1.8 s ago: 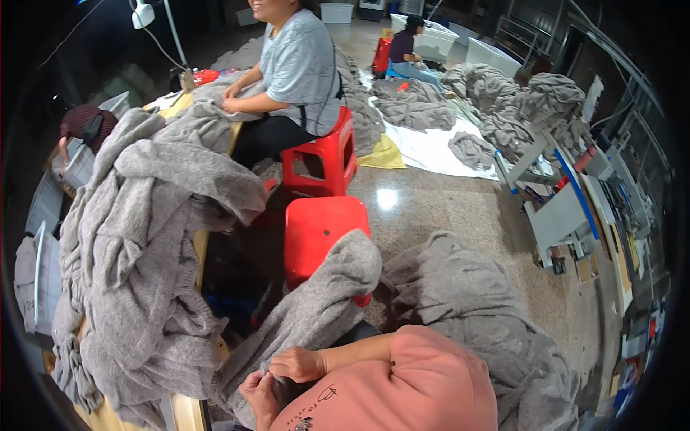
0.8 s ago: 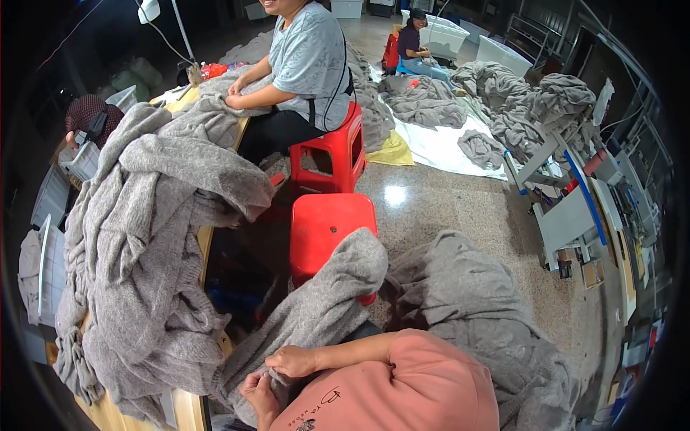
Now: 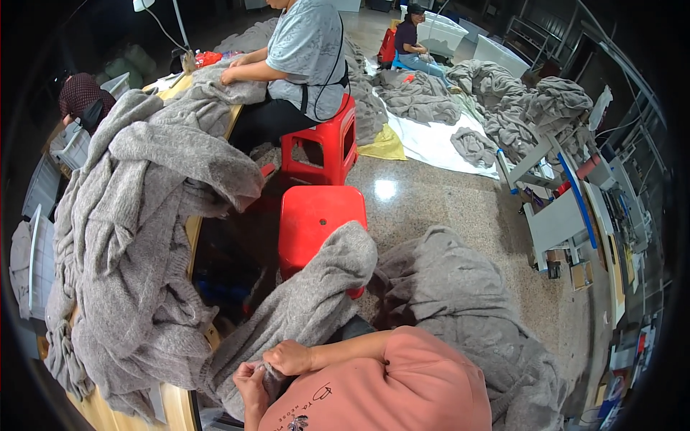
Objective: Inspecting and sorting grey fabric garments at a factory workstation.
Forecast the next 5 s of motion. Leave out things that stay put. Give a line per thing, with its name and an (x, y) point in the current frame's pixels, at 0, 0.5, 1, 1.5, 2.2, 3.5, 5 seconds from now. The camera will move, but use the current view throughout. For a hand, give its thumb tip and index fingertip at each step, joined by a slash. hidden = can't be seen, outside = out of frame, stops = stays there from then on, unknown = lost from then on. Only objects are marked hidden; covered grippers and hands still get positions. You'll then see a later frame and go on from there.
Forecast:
grey knit sweater: (302, 306) (292, 309) (277, 319) (285, 332) (284, 334) (416, 293) hidden
left hand: (263, 367)/(260, 367) (261, 363)/(260, 362) (253, 354)/(255, 356) (271, 375)/(269, 375) (289, 366)/(285, 363) (399, 315)/(391, 284) (137, 270)/(119, 259)
right hand: (271, 363)/(275, 361) (275, 361)/(276, 358) (286, 331)/(278, 328) (361, 297)/(354, 292) (338, 354)/(337, 355) (415, 280)/(407, 264) (360, 307)/(357, 304)

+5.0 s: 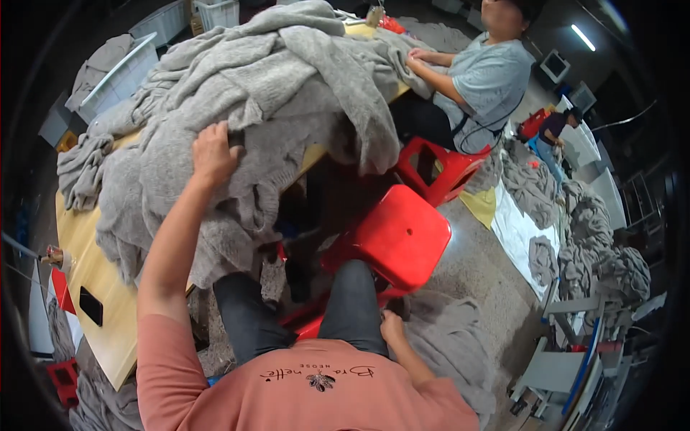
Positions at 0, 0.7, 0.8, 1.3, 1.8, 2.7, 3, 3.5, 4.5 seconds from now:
grey knit sweater: (307, 70) (307, 70) (332, 67) (317, 150) (266, 194) (238, 274) (327, 334) (321, 304) (315, 300)
left hand: (236, 149)/(225, 127) (336, 137)/(350, 122) (337, 133)/(343, 118) (345, 324)/(319, 316) (314, 358)/(306, 359) (248, 315)/(248, 295) (251, 318)/(249, 299) (261, 337)/(255, 321) (238, 319)/(235, 307)
right hand: (384, 320)/(383, 315) (364, 299)/(368, 289) (363, 300)/(369, 291) (367, 247)/(340, 239) (302, 311)/(293, 301) (281, 272)/(298, 241) (410, 324)/(431, 296) (366, 303)/(367, 294) (347, 293)/(343, 289)

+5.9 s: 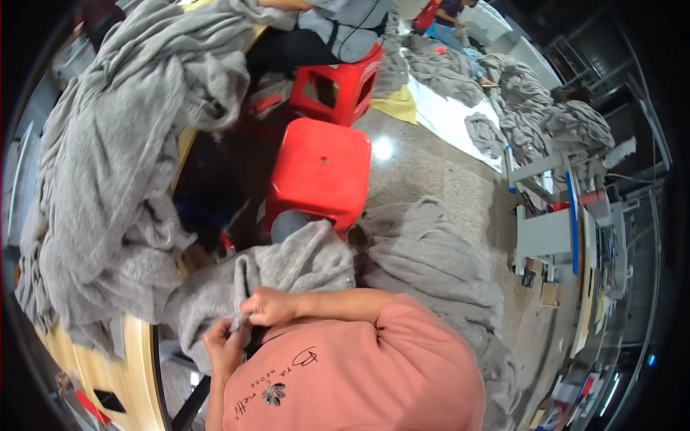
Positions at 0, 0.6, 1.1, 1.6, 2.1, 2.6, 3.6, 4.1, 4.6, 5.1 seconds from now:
grey knit sweater: (270, 280) (266, 278) (259, 279) (257, 279) (259, 275) (260, 274) (234, 290) (234, 291) (248, 282) (255, 276)
left hand: (242, 329)/(241, 324) (243, 318)/(243, 322) (238, 305)/(237, 301) (237, 307)/(237, 310) (231, 308)/(229, 313) (226, 313)/(228, 312) (237, 311)/(234, 312) (234, 323)/(231, 322) (242, 322)/(241, 321) (216, 312)/(214, 311)
right hand: (251, 321)/(249, 320) (253, 323)/(246, 312) (257, 323)/(250, 318) (248, 314)/(249, 312) (242, 307)/(238, 304) (239, 310)/(237, 306) (257, 287)/(250, 281) (249, 304)/(248, 302) (241, 317)/(240, 315) (269, 297)/(264, 290)

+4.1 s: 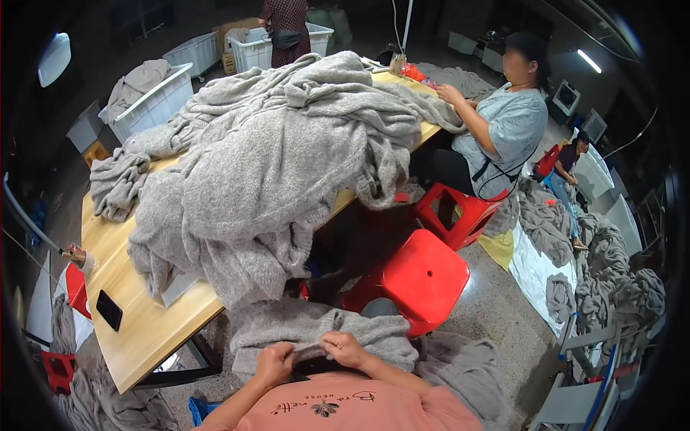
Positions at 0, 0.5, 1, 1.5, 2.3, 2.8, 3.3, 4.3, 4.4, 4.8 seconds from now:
grey knit sweater: (315, 332) (333, 332) (341, 331) (340, 328) (320, 331) (314, 332) (328, 331) (338, 332) stops
left hand: (297, 354)/(295, 351) (306, 357)/(305, 356) (293, 337)/(292, 336) (286, 331)/(284, 328) (313, 343)/(313, 340) (316, 355)/(316, 349) (310, 351)/(309, 349) (286, 344)/(288, 340) (286, 349)/(289, 345) (302, 356)/(302, 354)
right hand: (320, 348)/(320, 346) (310, 353)/(310, 352) (338, 353)/(338, 345) (364, 341)/(362, 331) (322, 349)/(319, 348) (322, 355)/(319, 354) (319, 353)/(319, 352) (336, 342)/(338, 341) (328, 344)/(330, 341) (299, 352)/(301, 351)

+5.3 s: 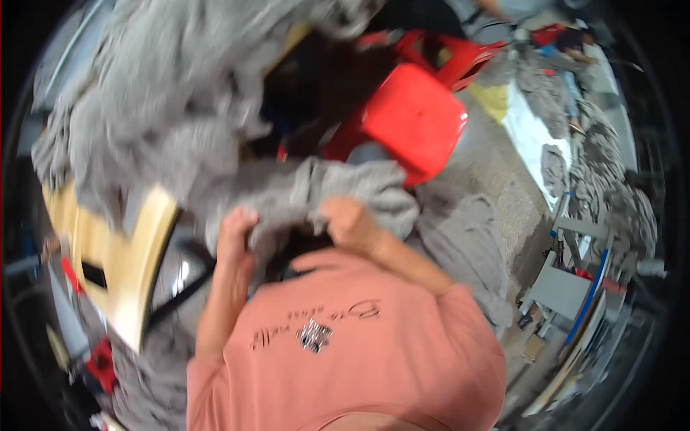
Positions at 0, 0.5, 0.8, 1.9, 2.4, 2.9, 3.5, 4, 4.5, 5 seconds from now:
grey knit sweater: (302, 194) (290, 201) (282, 201) (281, 204) (318, 191) (231, 236) (220, 245) stops
left hand: (253, 218)/(247, 217) (235, 210)/(239, 202) (248, 204)/(248, 201) (289, 224)/(290, 228) (278, 231)/(278, 229) (289, 221)/(284, 223) (266, 228)/(265, 229) (262, 221)/(262, 224) (265, 218)/(268, 220) (271, 226)/(271, 224)
right hand: (334, 224)/(326, 214) (368, 195)/(361, 187) (374, 190)/(367, 183) (303, 249)/(301, 246) (300, 227)/(281, 213) (307, 218)/(290, 218) (286, 222)/(263, 220) (282, 217)/(261, 221) (282, 225)/(266, 227) (278, 228)/(265, 230)

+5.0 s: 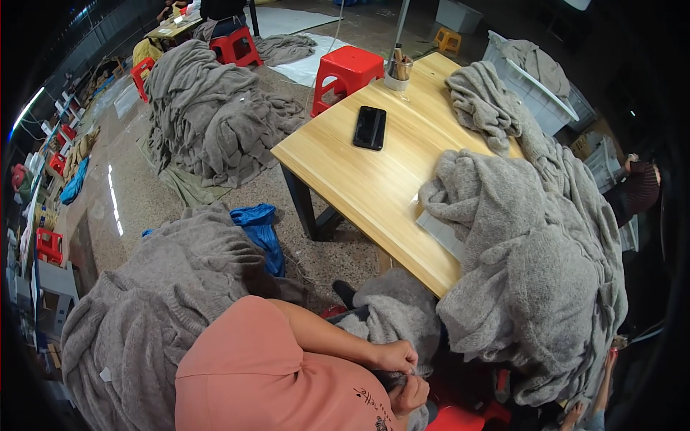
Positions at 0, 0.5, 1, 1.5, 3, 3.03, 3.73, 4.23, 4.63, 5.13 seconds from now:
grey knit sweater: (392, 318) (395, 323) (397, 342) (418, 363) (424, 376) (423, 374) (426, 370) (425, 377) (423, 378) (419, 386)
left hand: (408, 374)/(408, 374) (397, 381)/(401, 378) (387, 379)/(393, 379) (400, 371)/(406, 377) (411, 359)/(417, 360) (410, 357)/(415, 358) (397, 376)/(396, 375) (420, 362)/(419, 361) (421, 346)/(421, 348) (410, 332)/(412, 320)
right hand: (408, 382)/(411, 375) (404, 390)/(404, 381) (392, 391)/(393, 382) (397, 388)/(398, 382) (421, 385)/(417, 384) (421, 386)/(418, 385) (404, 380)/(405, 378) (393, 396)/(408, 394) (393, 407)/(408, 402) (411, 410)/(423, 405)

